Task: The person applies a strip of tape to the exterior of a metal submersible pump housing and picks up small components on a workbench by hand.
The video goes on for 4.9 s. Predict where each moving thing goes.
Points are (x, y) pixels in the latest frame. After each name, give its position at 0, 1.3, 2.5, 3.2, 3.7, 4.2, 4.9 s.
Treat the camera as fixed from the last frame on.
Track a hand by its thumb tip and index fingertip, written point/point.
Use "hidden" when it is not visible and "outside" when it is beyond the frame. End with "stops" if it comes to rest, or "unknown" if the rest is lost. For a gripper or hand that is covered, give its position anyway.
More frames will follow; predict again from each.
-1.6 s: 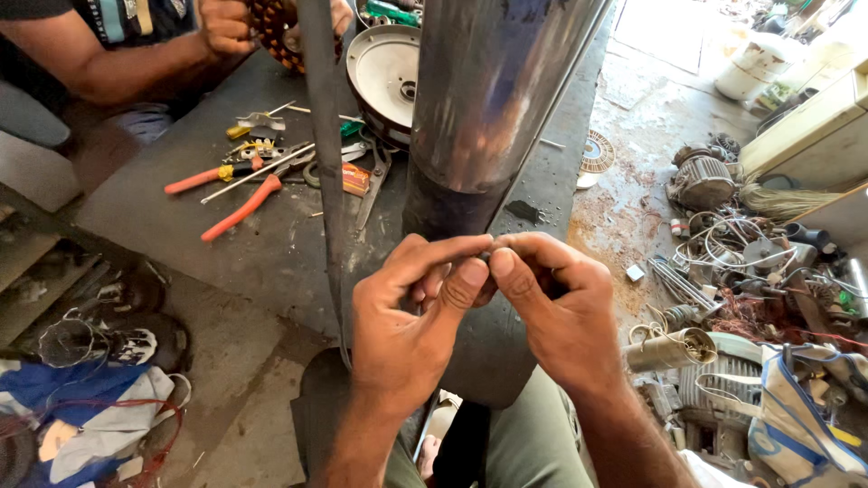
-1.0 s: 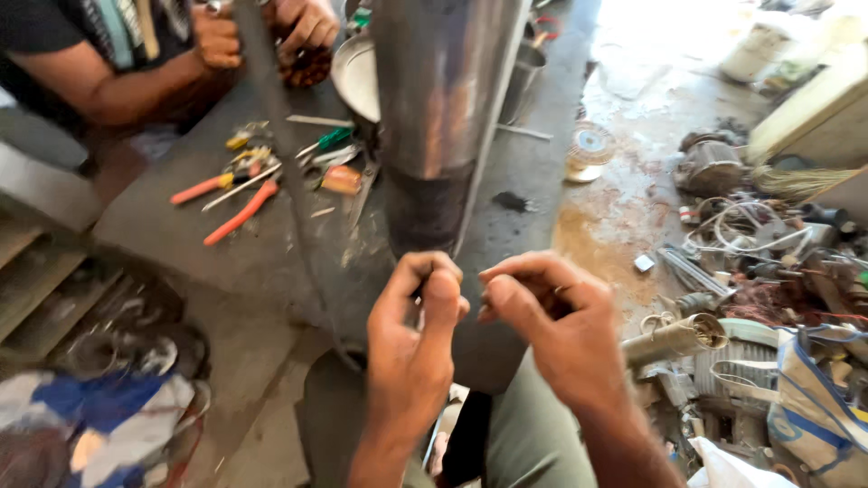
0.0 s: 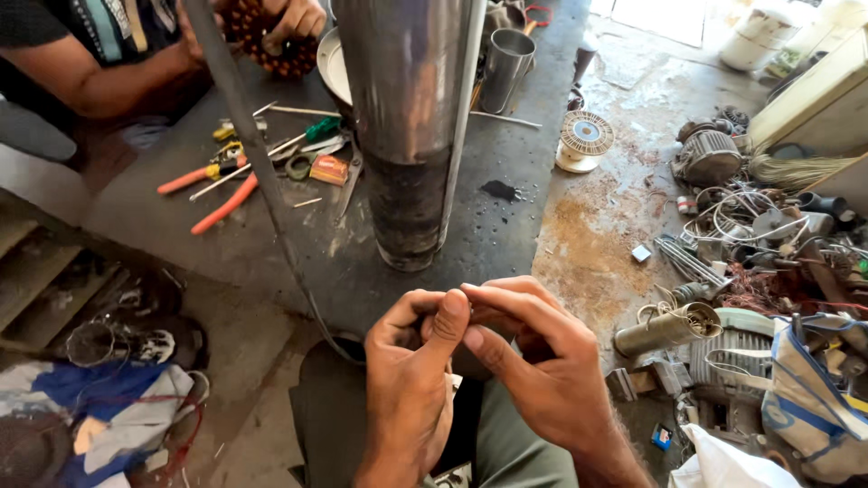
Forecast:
dark strip of sealing tape: hidden (502, 319) hidden (413, 173) stops
left hand: (457, 303)/(461, 311) (418, 333)/(443, 342) (431, 237)/(436, 242) (401, 175)/(383, 179) (409, 176)/(390, 176) (403, 173)/(341, 133) (396, 174)/(354, 121)
right hand: (473, 336)/(472, 295) (525, 307)/(507, 343) (452, 254)/(454, 238) (421, 181)/(436, 167) (427, 179)/(442, 170) (423, 176)/(491, 109) (445, 166)/(469, 93)

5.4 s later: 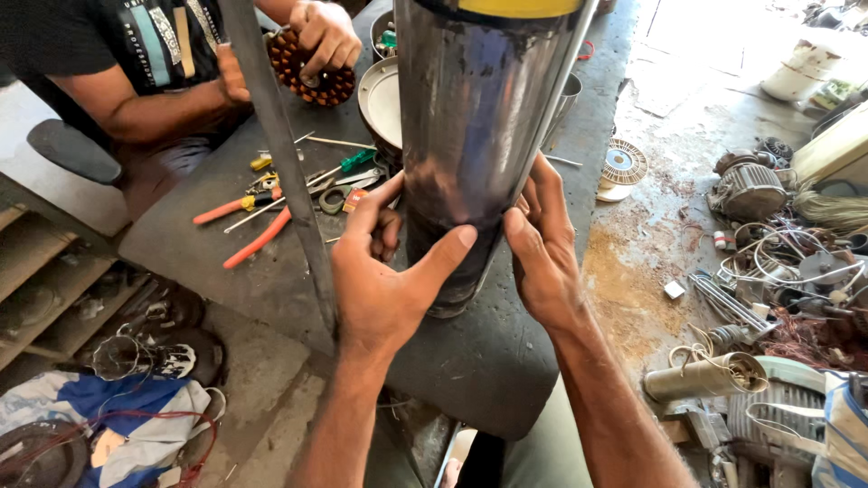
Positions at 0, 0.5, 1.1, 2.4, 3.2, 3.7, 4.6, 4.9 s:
dark strip of sealing tape: (484, 228) (471, 234) (483, 229) (474, 228) (485, 227) (477, 227) (459, 231) (461, 234)
left hand: (466, 236)/(410, 171) (453, 240)/(404, 171) (464, 244)/(403, 170) (455, 238)/(411, 171) (477, 238)/(419, 188) (459, 234)/(415, 189) (432, 243)/(401, 200) (436, 246)/(425, 229)
right hand: (511, 214)/(522, 140) (489, 233)/(529, 141) (530, 201)/(519, 138) (498, 230)/(535, 139) (496, 234)/(524, 145) stops

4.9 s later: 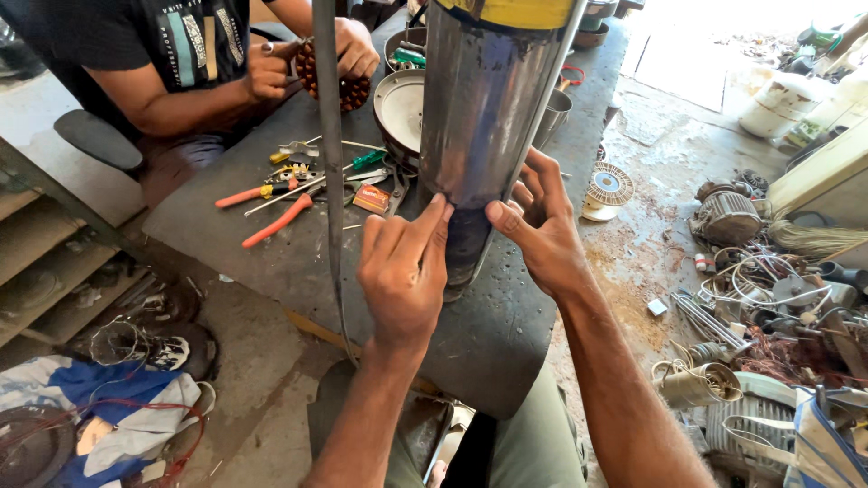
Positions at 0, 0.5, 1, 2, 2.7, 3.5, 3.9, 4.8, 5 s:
left hand: (448, 213)/(440, 197) (460, 213)/(441, 206) (456, 208)/(421, 161) (447, 210)/(418, 160) (452, 215)/(417, 167) (458, 212)/(421, 166) (474, 225)/(423, 170) (457, 208)/(425, 166) (464, 206)/(426, 167)
right hand: (492, 209)/(515, 146) (490, 209)/(516, 144) (492, 207)/(518, 144) (468, 195)/(515, 139) (490, 195)/(514, 148) (495, 195)/(515, 149) (502, 193)/(517, 148) (483, 200)/(518, 147) (480, 200)/(519, 149)

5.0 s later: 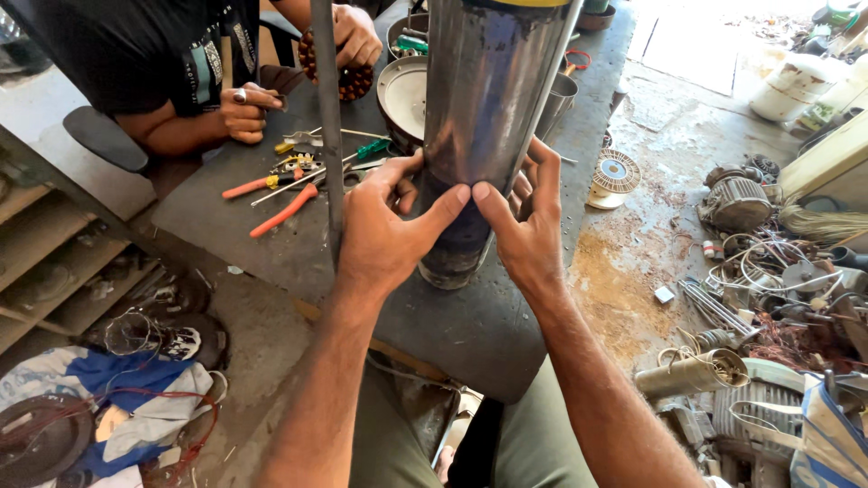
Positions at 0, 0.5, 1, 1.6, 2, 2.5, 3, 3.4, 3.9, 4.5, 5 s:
metal submersible pump housing: (484, 95) (484, 95) (484, 95) (484, 95) (484, 95) (484, 95) (484, 95) (484, 95) (498, 115) (501, 118) (492, 93)
dark strip of sealing tape: hidden hidden hidden hidden (488, 396) (502, 405) (505, 350) hidden hidden hidden hidden
left hand: (464, 194)/(426, 156) (461, 198)/(425, 155) (416, 167)/(426, 168) (446, 391)/(460, 362) (486, 408)/(483, 388) (493, 410)/(492, 409) (506, 363)/(500, 349) (419, 279)/(434, 262) (499, 152)/(472, 71) (545, 156)/(463, 106) (513, 134)/(442, 102)
right hand: (480, 187)/(519, 136) (483, 192)/(517, 138) (493, 194)/(517, 143) (463, 422)/(468, 395) (502, 407)/(493, 392) (511, 398)/(511, 404) (568, 355)/(553, 342) (574, 382)/(563, 373) (582, 386)/(570, 388) (624, 236)/(606, 230) outside

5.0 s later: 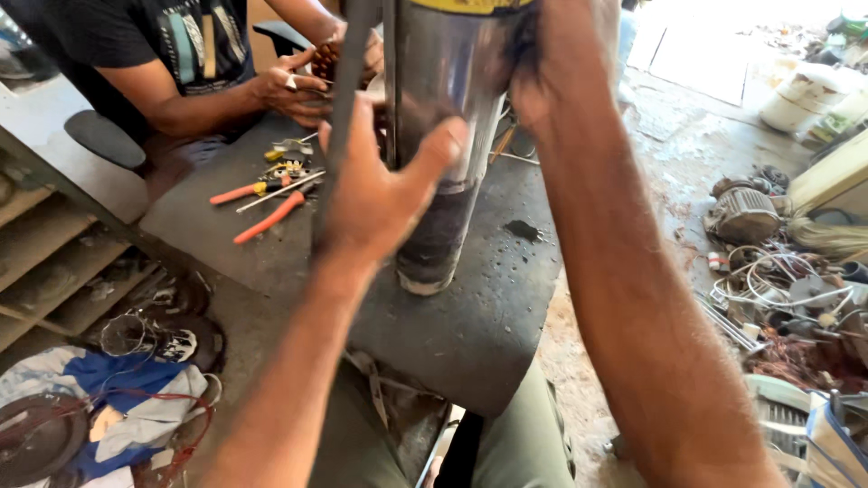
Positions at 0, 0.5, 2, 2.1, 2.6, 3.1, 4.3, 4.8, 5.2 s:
metal submersible pump housing: (448, 98) (431, 114) (427, 106) stops
dark strip of sealing tape: hidden hidden (483, 372) (481, 371) (490, 373) hidden (448, 198) stops
left hand: (461, 140)/(401, 106) (450, 147)/(390, 91) (469, 347)/(463, 389) (466, 348)/(466, 386) (485, 351)/(479, 383) (472, 297)/(443, 266) (445, 211)/(388, 190) (446, 209)/(374, 168) (439, 212)/(376, 172)
right hand: outside (574, 187)/(563, 186) (498, 380)/(490, 356) (495, 382)/(488, 356) (495, 397)/(489, 364) (491, 276)/(490, 263) (462, 202)/(498, 190) (460, 198)/(484, 129) (479, 196)/(478, 130)

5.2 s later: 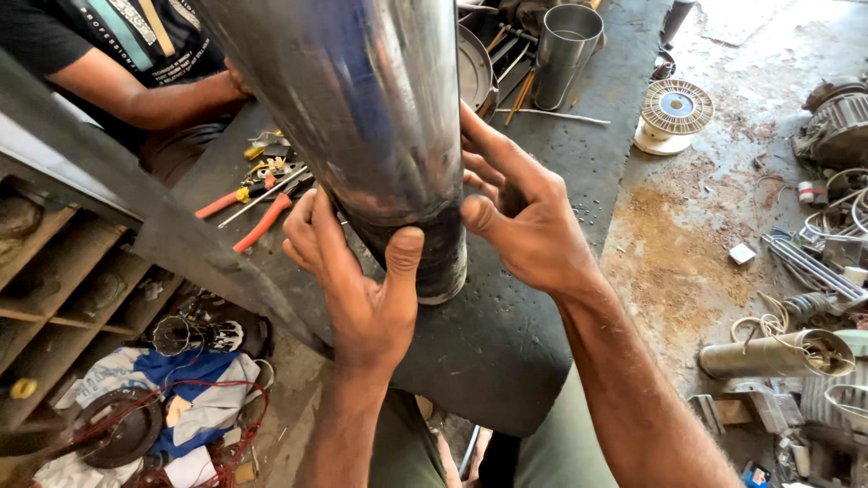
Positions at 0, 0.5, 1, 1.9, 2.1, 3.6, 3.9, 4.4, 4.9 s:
dark strip of sealing tape: (427, 217) (432, 198) (420, 207) (433, 208) (428, 208) (432, 206) (427, 206) (434, 206) (422, 206)
left hand: (418, 233)/(332, 185) (437, 212)/(334, 176) (432, 224)/(335, 175) (456, 224)/(335, 171) (451, 218)/(333, 171) (442, 219)/(353, 172) (445, 220)/(352, 173) (450, 226)/(351, 177) (450, 226)/(348, 174)
right hand: (466, 214)/(465, 106) (467, 189)/(462, 108) (446, 204)/(467, 105) (470, 189)/(469, 113) (471, 194)/(469, 116) (456, 223)/(470, 115) (455, 200)/(466, 118) (497, 169)/(470, 123) (459, 191)/(463, 123)

